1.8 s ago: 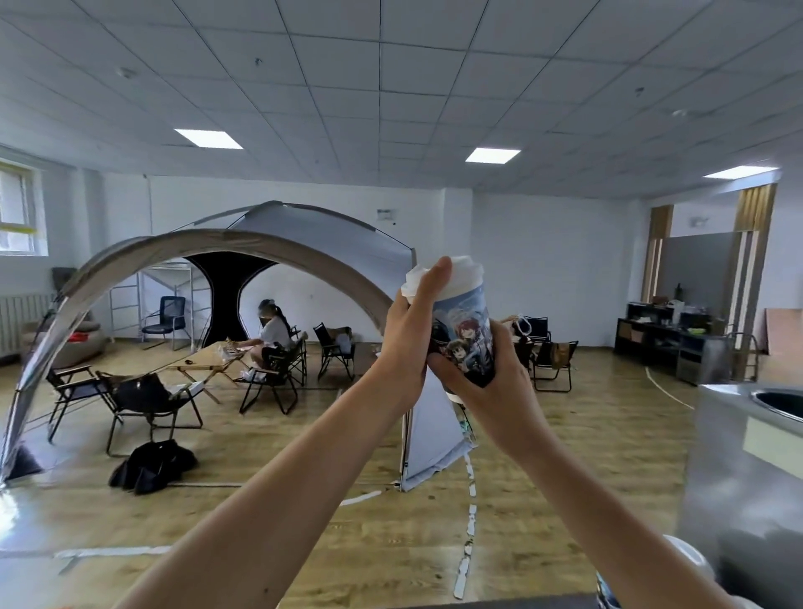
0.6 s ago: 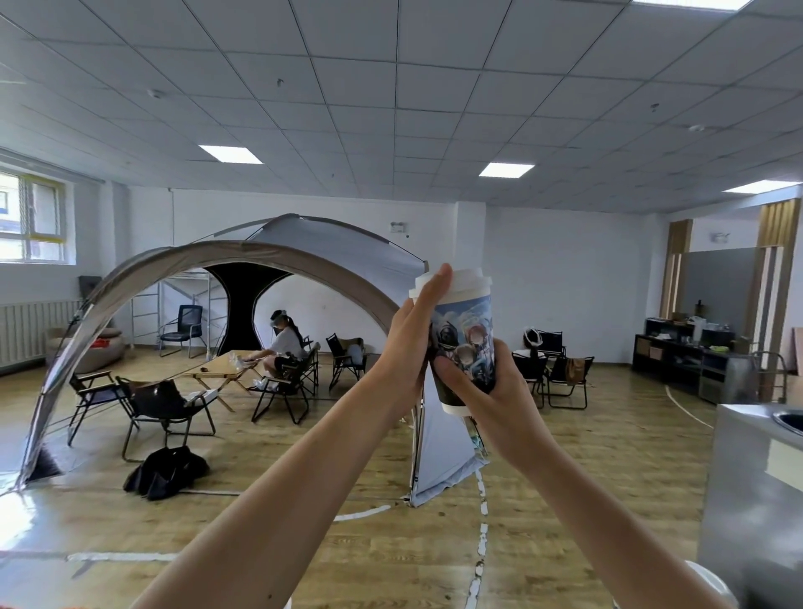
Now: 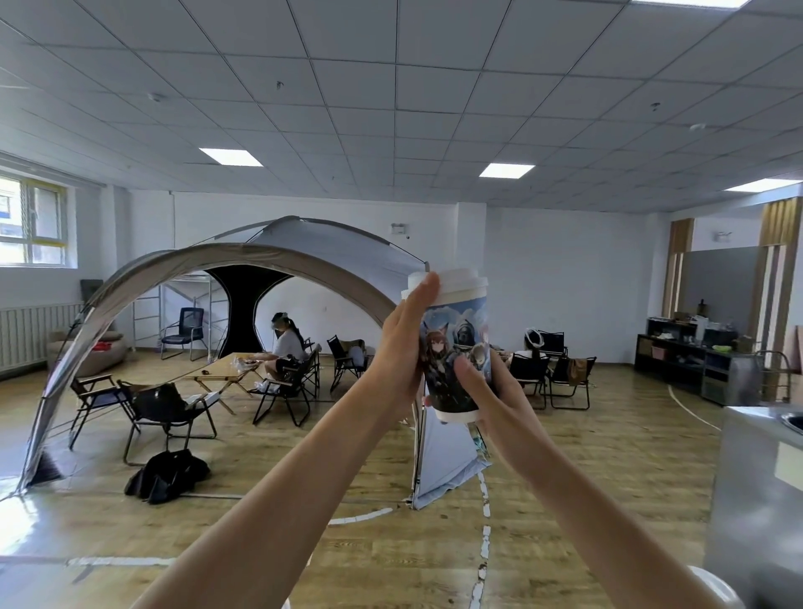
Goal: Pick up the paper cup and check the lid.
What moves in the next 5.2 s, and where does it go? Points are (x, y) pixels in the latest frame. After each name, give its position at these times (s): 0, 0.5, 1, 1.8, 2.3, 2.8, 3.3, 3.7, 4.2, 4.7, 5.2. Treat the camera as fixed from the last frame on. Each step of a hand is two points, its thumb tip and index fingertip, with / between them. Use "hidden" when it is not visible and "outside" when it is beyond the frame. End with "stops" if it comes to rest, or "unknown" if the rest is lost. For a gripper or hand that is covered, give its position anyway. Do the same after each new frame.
illustrated blue paper cup with white lid: (453, 344) (460, 351) (466, 356) (462, 357) (462, 358) (460, 352) (459, 360) stops
left hand: (439, 285)/(468, 304) (465, 291)/(463, 308) (486, 303)/(473, 307) (466, 301)/(456, 307) (472, 306)/(461, 315) (432, 306)/(468, 319) (461, 312)/(455, 316) (447, 318)/(455, 320) (452, 316)/(454, 318) (464, 314)/(455, 315) (456, 316)/(451, 313)
right hand: (454, 356)/(445, 342) (476, 361)/(452, 360) (498, 354)/(445, 372) (476, 372)/(444, 369) (477, 363)/(445, 364) (467, 372)/(447, 369) (488, 366)/(436, 376) (488, 359)/(438, 377) (483, 375)/(446, 375) (491, 371)/(436, 378) (477, 382)/(438, 382)

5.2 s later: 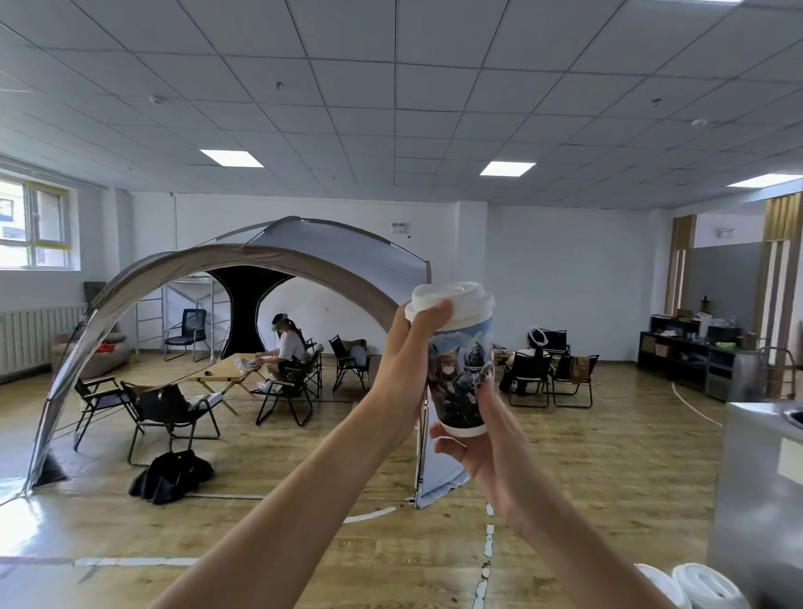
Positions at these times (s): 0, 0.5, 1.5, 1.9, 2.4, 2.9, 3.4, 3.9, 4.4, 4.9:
illustrated blue paper cup with white lid: (458, 359) (465, 364) (465, 365) (478, 368) (474, 372) (466, 370) (476, 374) (474, 375) (488, 377) (485, 376)
left hand: (455, 313)/(450, 310) (455, 301)/(459, 318) (465, 308)/(461, 318) (484, 319)/(474, 319) (487, 330)/(465, 317) (469, 321)/(461, 326) (475, 326)/(467, 325) (471, 324)/(454, 321) (492, 321)/(477, 318) (476, 327)/(482, 327)
right hand: (477, 379)/(438, 379) (498, 371)/(447, 384) (496, 372)/(436, 406) (508, 373)/(447, 408) (506, 370)/(441, 410) (500, 371)/(439, 399) (502, 381)/(445, 412) (505, 375)/(440, 401) (518, 379)/(455, 410) (512, 382)/(458, 422)

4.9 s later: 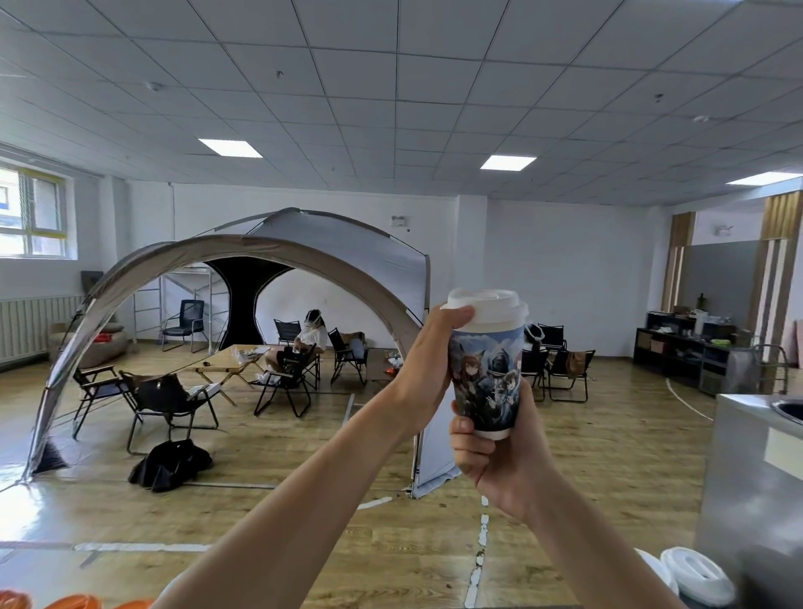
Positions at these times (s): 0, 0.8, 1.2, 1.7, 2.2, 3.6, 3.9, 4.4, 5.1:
illustrated blue paper cup with white lid: (486, 363) (487, 353) (487, 346) (481, 325) (466, 320) outside outside stops
left hand: (478, 315)/(483, 316) (473, 297)/(474, 317) (483, 305)/(436, 276) (500, 401)/(465, 321) (491, 399)/(451, 325) outside outside outside outside/(286, 581)
right hand: (511, 369)/(458, 406) (522, 356)/(464, 398) (526, 349)/(472, 352) (464, 301)/(513, 249) (445, 310)/(482, 260) outside outside outside outside

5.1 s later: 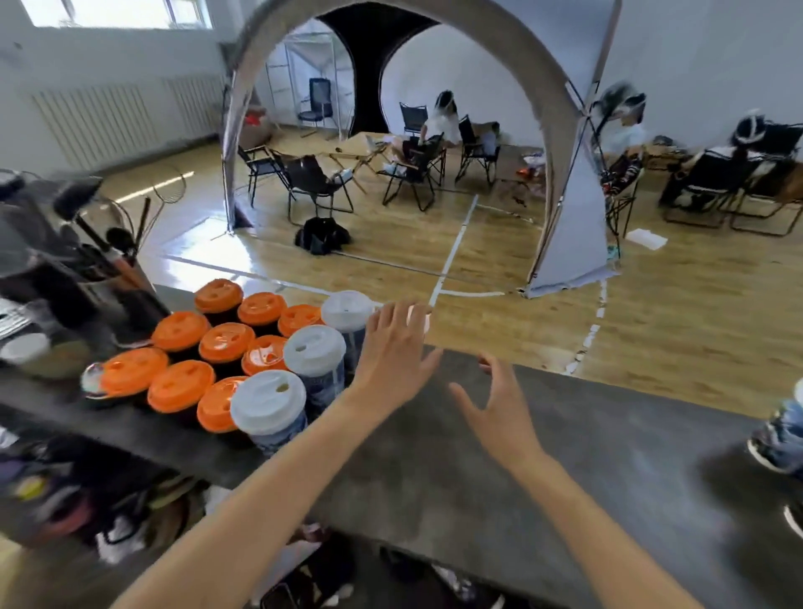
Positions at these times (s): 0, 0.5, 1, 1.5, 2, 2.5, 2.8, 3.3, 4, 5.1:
illustrated blue paper cup with white lid: (423, 346) (429, 350) (641, 149) outside outside outside outside outside outside outside
left hand: (438, 350)/(425, 313) (447, 359)/(432, 301) (710, 97)/(633, 56) outside outside outside outside outside outside outside
right hand: (451, 384)/(479, 352) (439, 399)/(473, 354) (585, 217)/(650, 166) (720, 67)/outside outside outside outside outside outside outside

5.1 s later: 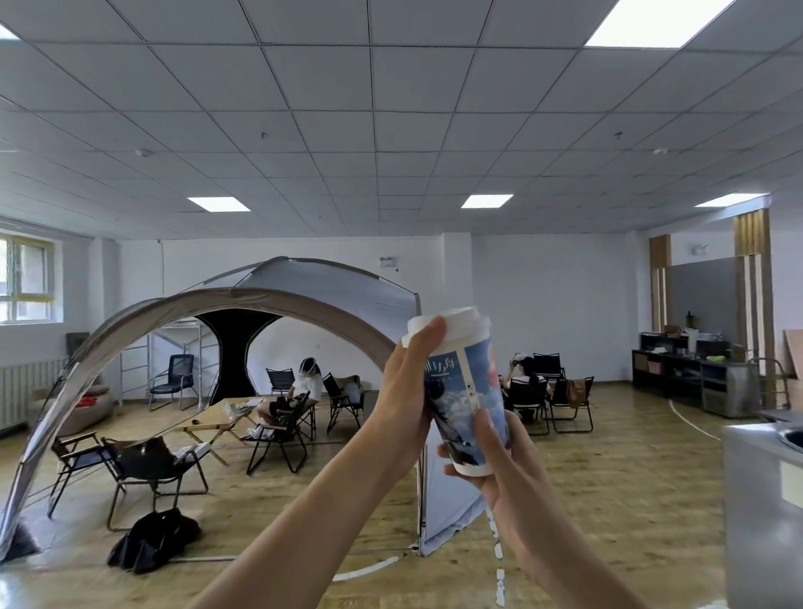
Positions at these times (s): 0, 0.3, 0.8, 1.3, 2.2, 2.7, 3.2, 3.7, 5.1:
illustrated blue paper cup with white lid: (460, 390) (463, 392) (456, 382) (449, 389) (432, 390) (444, 387) (456, 393) (461, 401) (463, 396)
left hand: (466, 326)/(462, 345) (467, 334)/(470, 349) (457, 324)/(454, 341) (438, 326)/(462, 351) (429, 330)/(429, 337) (444, 338)/(450, 336) (446, 340)/(460, 338) (445, 338)/(474, 359) (458, 351)/(447, 351)
right hand: (479, 428)/(457, 406) (490, 417)/(447, 409) (476, 407)/(447, 404) (466, 420)/(433, 412) (447, 420)/(422, 413) (471, 411)/(431, 406) (496, 408)/(433, 424) (500, 410)/(430, 432) (501, 425)/(452, 419)

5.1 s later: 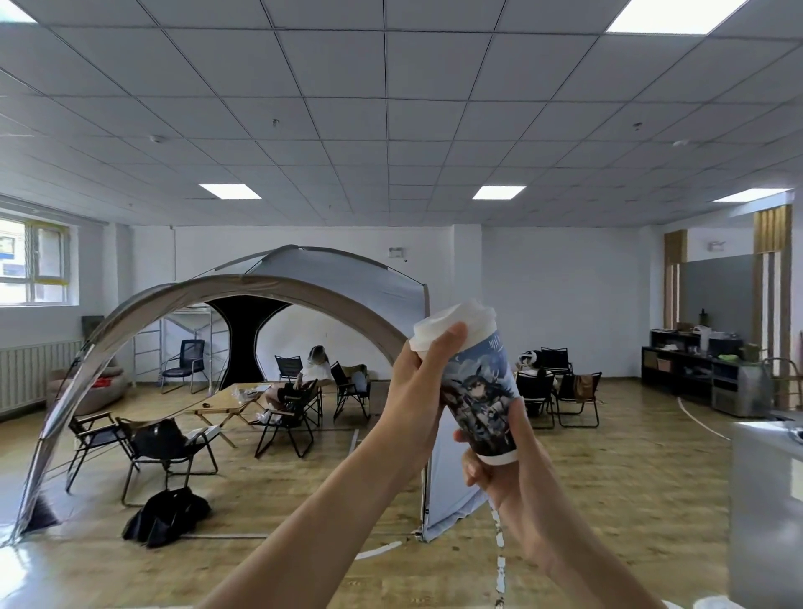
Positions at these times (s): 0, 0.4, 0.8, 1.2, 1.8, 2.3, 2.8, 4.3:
illustrated blue paper cup with white lid: (474, 383) (488, 392) (457, 408) (465, 401) (472, 460) outside outside hidden
left hand: (471, 338)/(459, 339) (467, 447)/(432, 377) (465, 479)/(434, 399) (455, 462)/(415, 395) (473, 410)/(441, 380) outside/(587, 558) outside outside
right hand: (513, 411)/(463, 406) (509, 380)/(516, 366) (426, 424)/(475, 350) (453, 399)/(500, 359) (475, 515)/(481, 466) outside outside outside

